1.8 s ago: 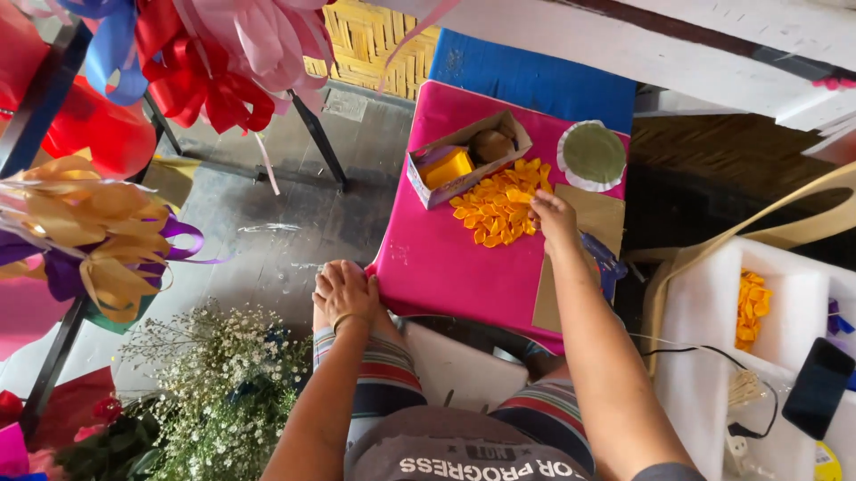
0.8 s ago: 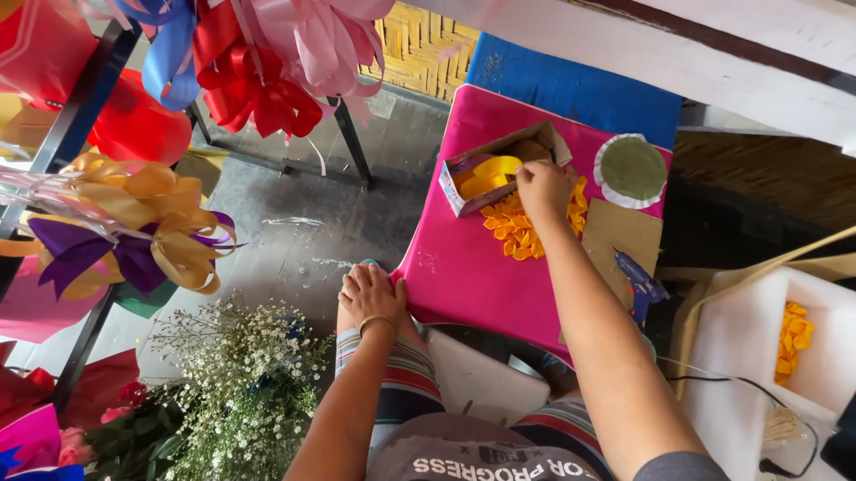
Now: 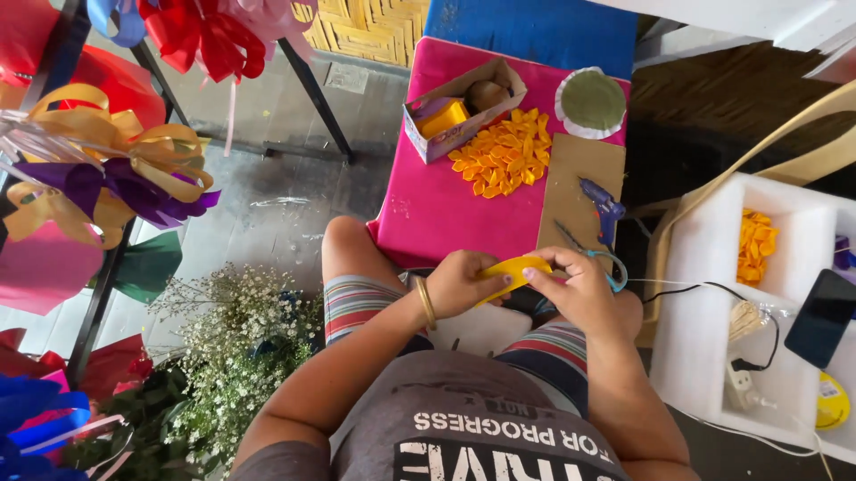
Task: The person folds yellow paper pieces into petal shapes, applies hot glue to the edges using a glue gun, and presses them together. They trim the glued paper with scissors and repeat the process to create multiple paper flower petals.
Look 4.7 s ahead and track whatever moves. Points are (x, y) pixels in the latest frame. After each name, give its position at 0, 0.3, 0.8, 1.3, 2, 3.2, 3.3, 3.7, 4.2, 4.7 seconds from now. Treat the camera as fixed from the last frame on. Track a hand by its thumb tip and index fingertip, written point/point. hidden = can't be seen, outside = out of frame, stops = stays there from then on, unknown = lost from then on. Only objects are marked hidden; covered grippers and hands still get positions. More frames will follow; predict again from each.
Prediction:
yellow ribbon piece: (515, 273) (523, 278) (527, 285) (539, 271) (538, 276) (532, 279) (528, 281) (528, 276) (531, 282) (529, 309)
left hand: (513, 282)/(512, 280) (512, 276)/(516, 274) (526, 272)/(529, 276) (522, 257)/(528, 263) (522, 262)/(530, 265) (525, 260)/(536, 260) (518, 257)/(529, 264) (523, 258)/(529, 257) (523, 264)/(534, 264) (514, 297)/(517, 289)
right hand: (523, 273)/(525, 259) (532, 278)/(529, 266) (548, 273)/(532, 275) (583, 294)/(555, 248) (550, 272)/(553, 267) (537, 271)/(531, 257) (536, 270)/(529, 259) (545, 298)/(541, 253) (537, 275)/(545, 267) (523, 300)/(533, 293)

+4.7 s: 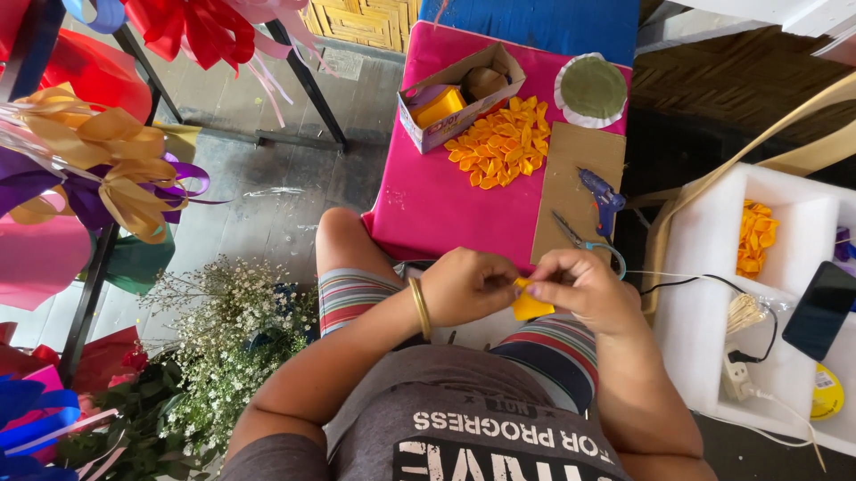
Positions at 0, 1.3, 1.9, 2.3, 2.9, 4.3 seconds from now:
yellow ribbon piece: (531, 302) (543, 271) (536, 269) (535, 259) (539, 262) (535, 256)
blue hot glue gun: (602, 194) (602, 194) (597, 192) (656, 244) (627, 300) (631, 303)
left hand: (516, 290)/(518, 282) (529, 269)/(534, 266) (521, 269)/(528, 262) (516, 260)/(524, 253) (523, 264)/(529, 258) (517, 260)/(525, 253)
right hand: (525, 293)/(535, 285) (541, 278)/(547, 284) (582, 204)/(601, 209) (642, 259)/(658, 234) (612, 314)/(625, 297) (614, 314)/(626, 303)

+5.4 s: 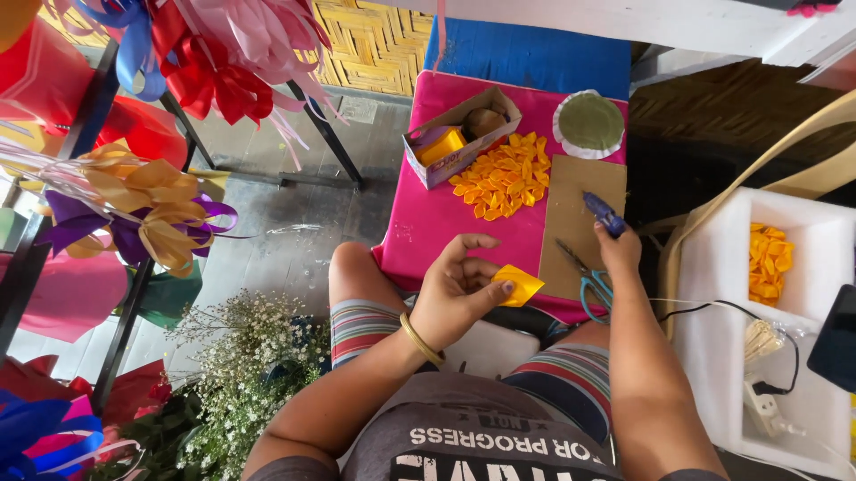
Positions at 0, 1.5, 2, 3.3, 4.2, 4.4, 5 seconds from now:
yellow ribbon piece: (518, 285) (524, 319) (536, 298) (513, 277) (510, 264) stops
blue hot glue gun: (605, 215) (600, 225) (600, 225) (603, 222) (626, 302) (614, 307) (606, 307)
left hand: (513, 288)/(498, 245) (527, 297)/(528, 298) (479, 278)/(500, 234) (508, 278)/(511, 271) (502, 263)/(509, 265) stops
right hand: (595, 225)/(607, 230) (528, 311)/(537, 311) (548, 301)/(555, 291) (611, 237)/(647, 230) (617, 320)/(624, 295) (599, 321)/(613, 302) (596, 319)/(611, 307)

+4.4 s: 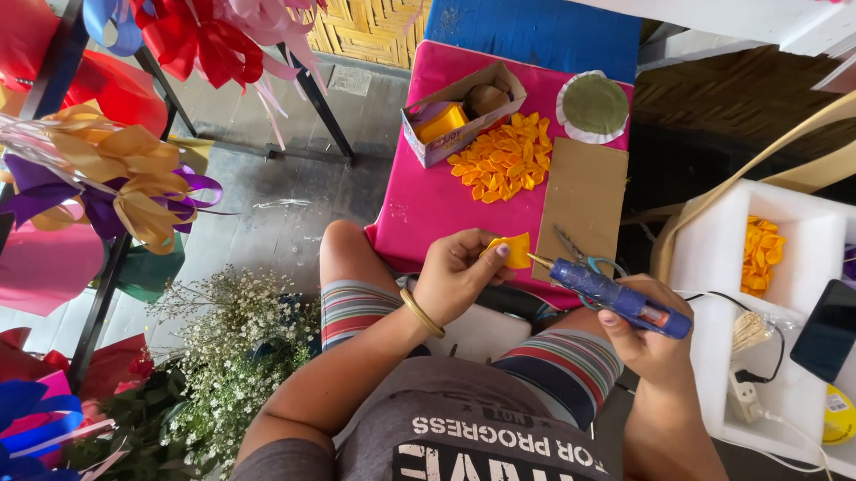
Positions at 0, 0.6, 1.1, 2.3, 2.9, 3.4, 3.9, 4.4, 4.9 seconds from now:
yellow ribbon piece: (512, 251) (511, 251) (508, 248) (522, 269) (522, 281) (521, 282) (521, 282) (523, 278) (516, 271)
blue hot glue gun: (618, 297) (610, 296) (614, 293) (599, 213) stops
left hand: (506, 248)/(511, 246) (505, 248)/(512, 248) (500, 244)/(507, 244) (520, 269)/(522, 267) (524, 284)/(527, 278) (531, 299)/(528, 280) (521, 286)/(523, 278) (523, 286)/(525, 278) (515, 278)/(515, 270)
right hand: (599, 309)/(614, 290) (597, 308)/(612, 296) (599, 303)/(618, 288) (557, 303)/(564, 295) (538, 294)/(543, 293) (541, 289)/(553, 279) (534, 296)/(540, 287) (533, 289)/(545, 293) (590, 222)/(623, 219)

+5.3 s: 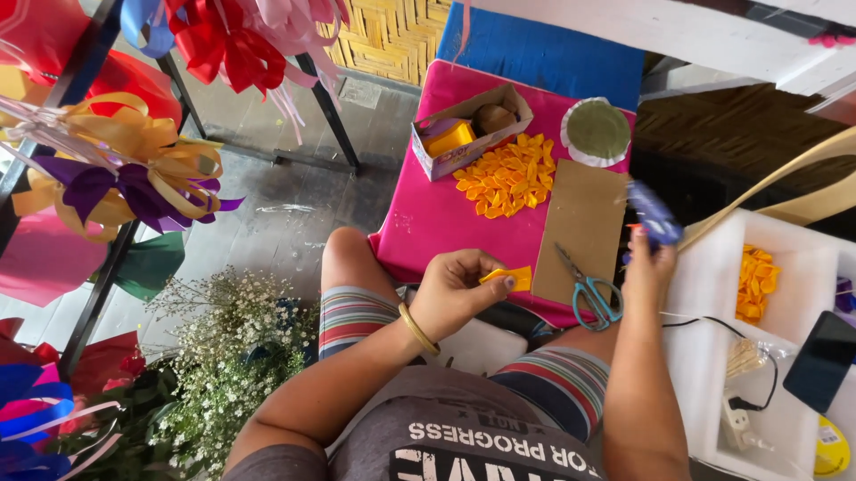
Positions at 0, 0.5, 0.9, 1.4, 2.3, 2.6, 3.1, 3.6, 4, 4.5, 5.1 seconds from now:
yellow ribbon piece: (511, 278) (518, 276) (517, 278) (518, 281) (513, 283) (516, 286) (525, 295) (520, 296) (518, 304) (511, 302) (510, 308)
blue hot glue gun: (654, 215) (627, 338) (618, 337) (617, 334) (617, 220) (603, 228) (601, 235) stops
left hand: (512, 284)/(511, 277) (519, 278)/(517, 276) (519, 282)/(517, 279) (518, 284)/(517, 283) (515, 287)/(516, 276) (521, 291)/(523, 278) (532, 297)/(536, 288) (533, 302)/(537, 293) (520, 306)/(528, 294) (498, 301)/(495, 314) (501, 306)/(494, 325)
right hand: (639, 228)/(643, 228) (609, 352)/(619, 334) (600, 348)/(614, 342) (600, 345)/(615, 339) (607, 232)/(616, 231) (593, 237)/(629, 223) (539, 316)/(543, 282) (529, 316)/(539, 303) (534, 313)/(532, 292) (529, 310)/(523, 319) (527, 314)/(522, 325)

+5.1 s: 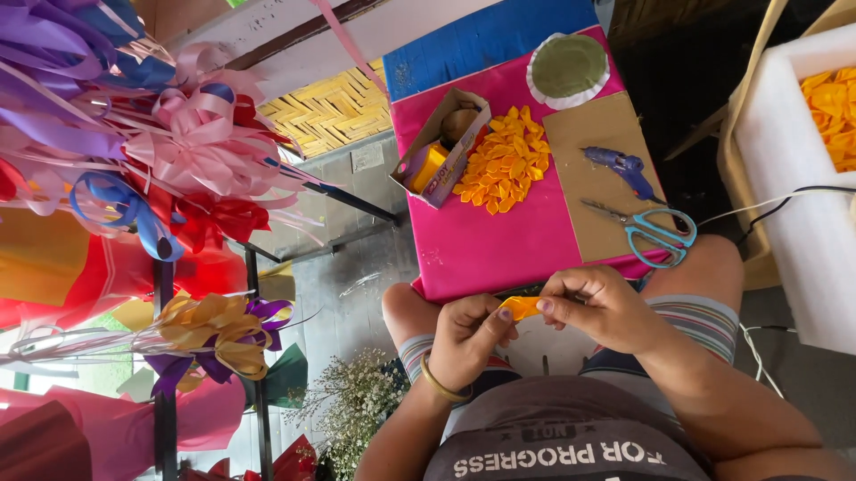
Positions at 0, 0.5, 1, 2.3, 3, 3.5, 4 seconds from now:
teal-handled scissors: (639, 228) (639, 228) (639, 228) (618, 241) (566, 341) (566, 340) (620, 237)
left hand: (509, 309)/(515, 328) (511, 312)/(514, 331) (534, 321)/(533, 325) (516, 306)/(522, 315) (519, 315)/(520, 324) (522, 314)/(523, 320) (515, 312)/(520, 308)
right hand: (540, 304)/(541, 316) (539, 304)/(544, 320) (531, 320)/(540, 331) (620, 255)/(635, 246) (571, 381)/(549, 329) (571, 382)/(551, 333) (615, 262)/(632, 240)

